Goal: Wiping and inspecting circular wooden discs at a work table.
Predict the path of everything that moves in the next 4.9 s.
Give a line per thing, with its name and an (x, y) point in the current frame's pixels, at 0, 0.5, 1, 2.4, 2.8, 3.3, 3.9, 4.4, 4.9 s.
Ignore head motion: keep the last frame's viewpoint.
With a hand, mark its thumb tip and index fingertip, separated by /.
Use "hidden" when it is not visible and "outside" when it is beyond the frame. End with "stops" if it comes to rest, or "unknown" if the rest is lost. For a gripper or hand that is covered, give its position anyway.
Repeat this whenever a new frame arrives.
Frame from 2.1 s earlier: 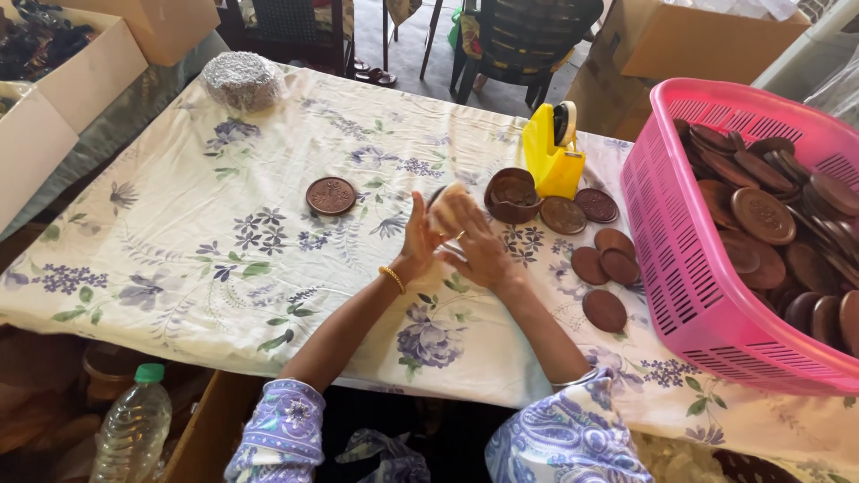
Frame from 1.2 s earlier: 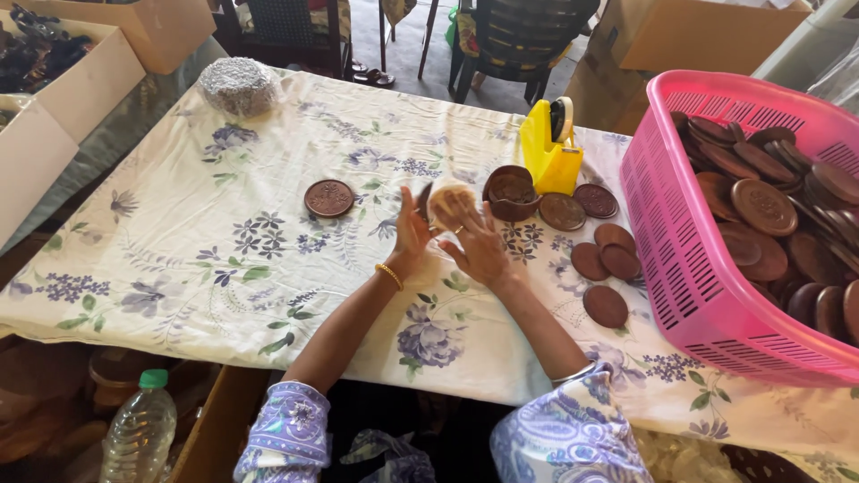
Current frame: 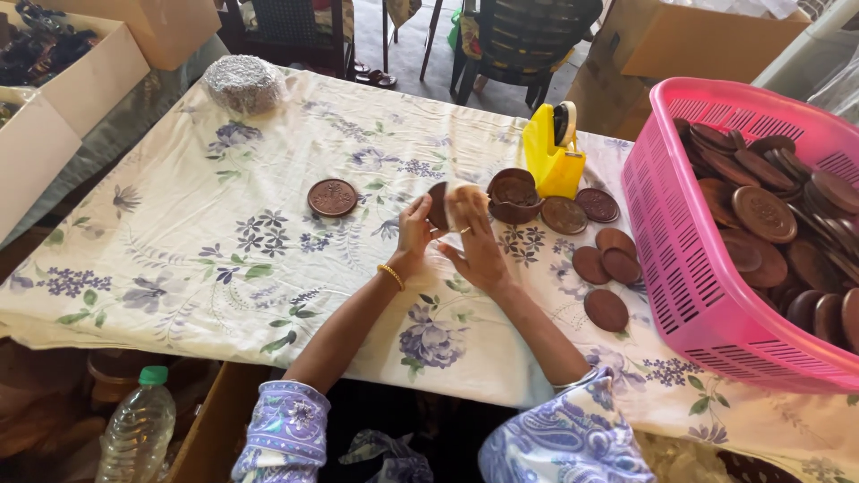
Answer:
round brown wooden disc: (443, 207) (461, 222) (461, 218) (447, 222) (458, 213) (456, 217) (456, 220) (450, 216) (436, 203)
small beige wiping cloth: (464, 203) (473, 206) (480, 209) (452, 206) (476, 218) (472, 215) (477, 219) (469, 215) (437, 225)
left hand: (428, 196)/(441, 195) (470, 244)/(469, 211) (462, 234)/(462, 210) (445, 232)/(446, 228) (458, 230)/(455, 215) (456, 234)/(457, 219) (466, 241)/(464, 215) (459, 234)/(456, 223) (421, 195)/(442, 194)
right hand: (436, 244)/(452, 194) (478, 215)/(482, 184) (480, 211)/(481, 189) (444, 232)/(434, 205) (477, 209)/(483, 191) (471, 221)/(482, 193) (478, 214)/(480, 198) (470, 214)/(474, 197) (441, 234)/(446, 213)

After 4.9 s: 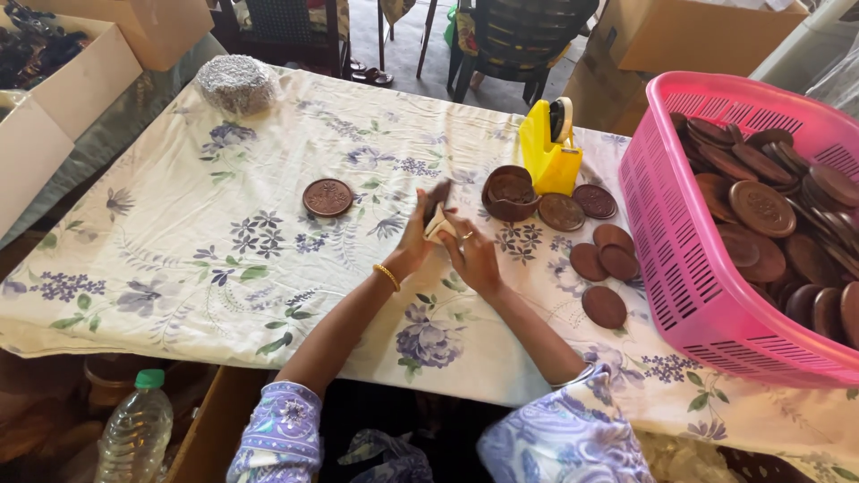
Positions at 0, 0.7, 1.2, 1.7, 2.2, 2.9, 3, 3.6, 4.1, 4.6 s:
round brown wooden disc: (436, 203) (452, 219) (455, 217) (462, 217) (445, 209) (443, 212) (443, 207) (450, 215) stops
small beige wiping cloth: (438, 225) (469, 212) (462, 221) (458, 223) (447, 225) (455, 226) (445, 228) (466, 214) (459, 214) (455, 213)
left hand: (421, 195)/(442, 194) (434, 201)/(464, 191) (441, 204)/(466, 190) (446, 206)/(471, 199) (417, 190)/(446, 174) (422, 192)/(451, 182) (420, 193)/(449, 181) (430, 192)/(463, 185) stops
right hand: (442, 234)/(446, 213) (466, 214)/(473, 193) (461, 227)/(470, 204) (454, 231)/(461, 218) (453, 235)/(448, 215) (458, 234)/(459, 215) (451, 250)/(447, 228) (466, 220)/(468, 207) (466, 230)/(460, 209) (456, 221)/(457, 206)

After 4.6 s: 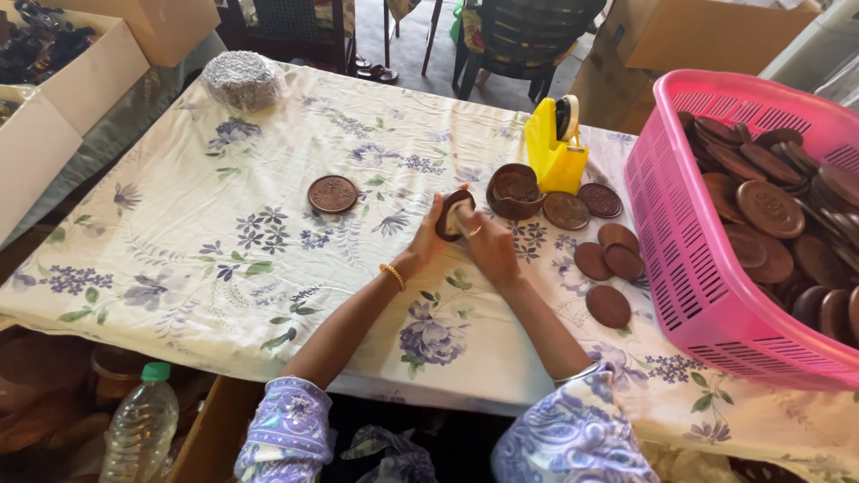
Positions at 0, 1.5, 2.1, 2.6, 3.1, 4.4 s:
round brown wooden disc: (454, 215) (472, 220) (464, 215) (461, 214) (474, 232) (462, 214)
small beige wiping cloth: (459, 215) (477, 210) (480, 212) (477, 213) (487, 205) (480, 207)
left hand: (436, 194)/(468, 187) (466, 204)/(482, 185) (452, 194)/(478, 185) (444, 192)/(472, 189) (488, 243)/(485, 217) (463, 231)/(465, 217)
right hand: (460, 223)/(462, 208) (477, 217)/(486, 196) (481, 213)/(486, 195) (476, 215)/(483, 199) (486, 213)/(483, 191) (482, 216)/(483, 187)

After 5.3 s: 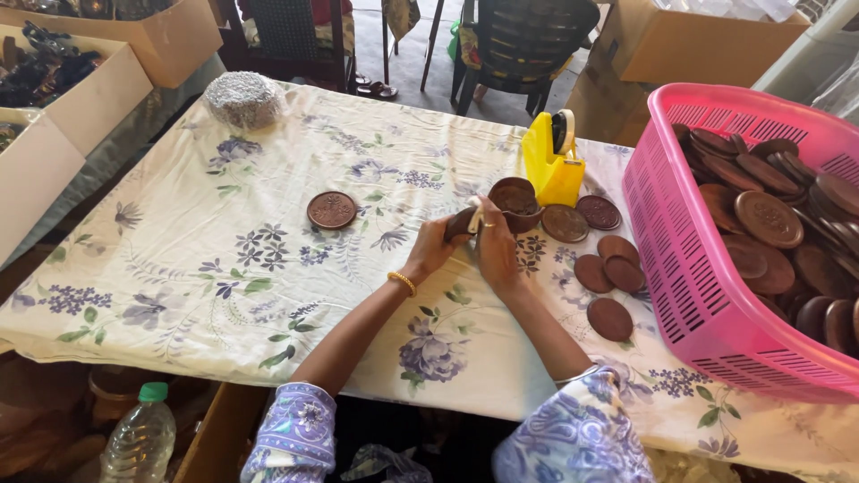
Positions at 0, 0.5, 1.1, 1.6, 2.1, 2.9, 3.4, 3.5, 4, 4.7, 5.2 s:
round brown wooden disc: (460, 223) (457, 223) (457, 227) (452, 230) (457, 232) (465, 223) (467, 221) (464, 219) (497, 196) (526, 191) (527, 192)
small beige wiping cloth: (476, 215) (472, 218) (470, 213) (459, 211) (466, 217) (485, 220) (482, 224) (477, 227) (472, 231) hidden hidden
left hand: (465, 235)/(462, 225) (463, 233)/(462, 223) (457, 240)/(456, 234) (451, 242)/(451, 238) (463, 238)/(462, 220) (473, 234)/(469, 216) (471, 233)/(470, 215) (472, 226)/(473, 208) (486, 168)/(481, 167) (522, 196)/(505, 175) (536, 227)/(533, 191)
right hand: (472, 235)/(480, 196) (477, 228)/(469, 200) (469, 229)/(469, 196) (463, 228)/(450, 202) (473, 227)/(462, 205) (484, 224)/(486, 202) (486, 228)/(491, 205) (481, 225)/(490, 208) (465, 233)/(471, 219) stops

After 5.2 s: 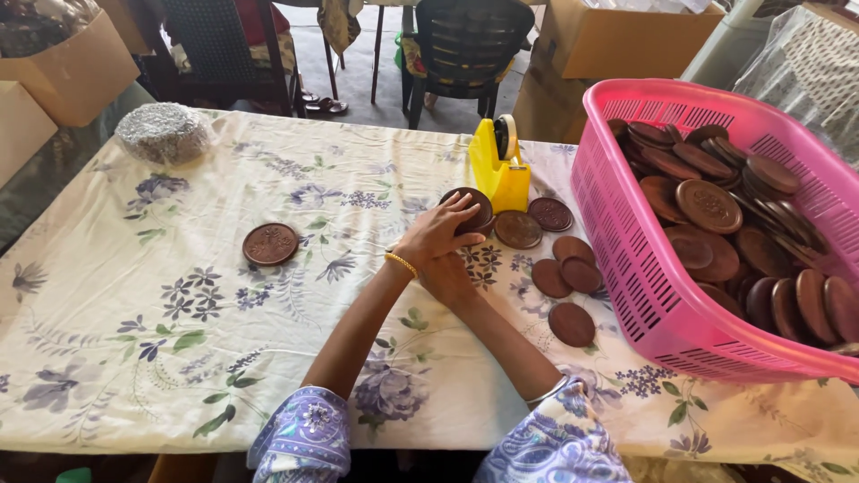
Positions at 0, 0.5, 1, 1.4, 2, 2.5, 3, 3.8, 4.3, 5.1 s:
round brown wooden disc: (271, 244) (271, 244) (271, 244) (271, 244) (271, 244) (271, 244) (271, 244) (380, 236) (402, 248) (407, 230)
small beige wiping cloth: hidden hidden hidden (425, 260) (423, 255) (425, 255) (411, 255) (436, 234) (414, 223) (398, 239)
left hand: (484, 241)/(478, 204) (466, 216)/(491, 203) (474, 212)/(495, 212) (458, 216)/(501, 206) (450, 238)/(487, 202) (451, 244)/(490, 203) (415, 238)/(435, 174) (391, 259)/(375, 221) (369, 220)/(419, 219) (365, 224)/(407, 217)
right hand: (417, 261)/(416, 235) (416, 263)/(418, 244) (417, 261)/(418, 248) (416, 260)/(420, 249) (417, 261)/(420, 248) (417, 262)/(422, 254) (417, 263)/(420, 249) (439, 238)/(447, 216) (410, 243)/(416, 210) (404, 261)/(388, 232)

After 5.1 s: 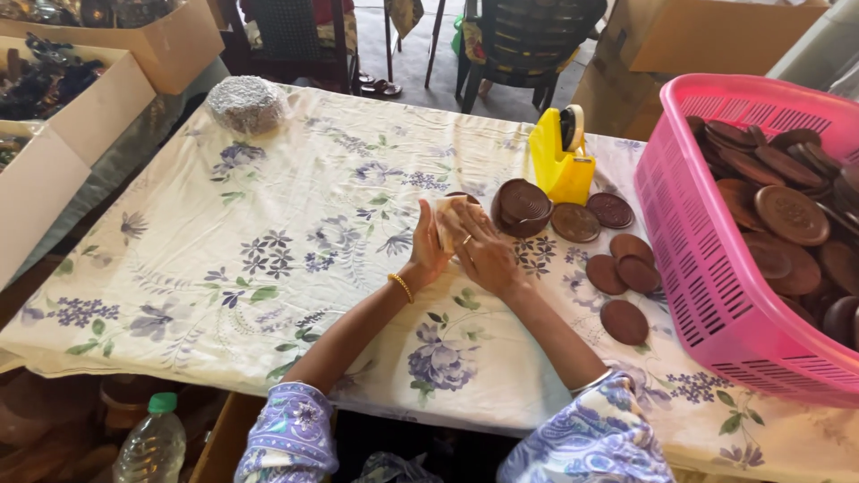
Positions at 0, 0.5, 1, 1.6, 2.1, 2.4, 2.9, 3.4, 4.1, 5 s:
round brown wooden disc: (459, 212) (452, 225) (445, 238) (443, 222) (449, 243) (458, 232) (444, 231) (450, 227) (450, 239) (455, 237)
small beige wiping cloth: (452, 219) (456, 217) (451, 229) (460, 221) (450, 240) (484, 222) (455, 230) (462, 226) (464, 234) (469, 220)
left hand: (419, 203)/(459, 201) (445, 216)/(467, 213) (425, 212)/(459, 210) (414, 207)/(456, 203) (434, 214)/(463, 215) (463, 250)/(466, 214) (446, 239)/(446, 234) (449, 242)/(448, 230) (454, 248)/(455, 243) (457, 253)/(460, 226)
right hand: (456, 241)/(443, 211) (444, 246)/(450, 207) (445, 237)/(453, 216) (462, 221)/(469, 192) (455, 230)/(446, 201) (489, 214)/(480, 206) (454, 231)/(451, 203) (464, 223)/(463, 207) (467, 229)/(462, 215) (459, 236)/(479, 194)

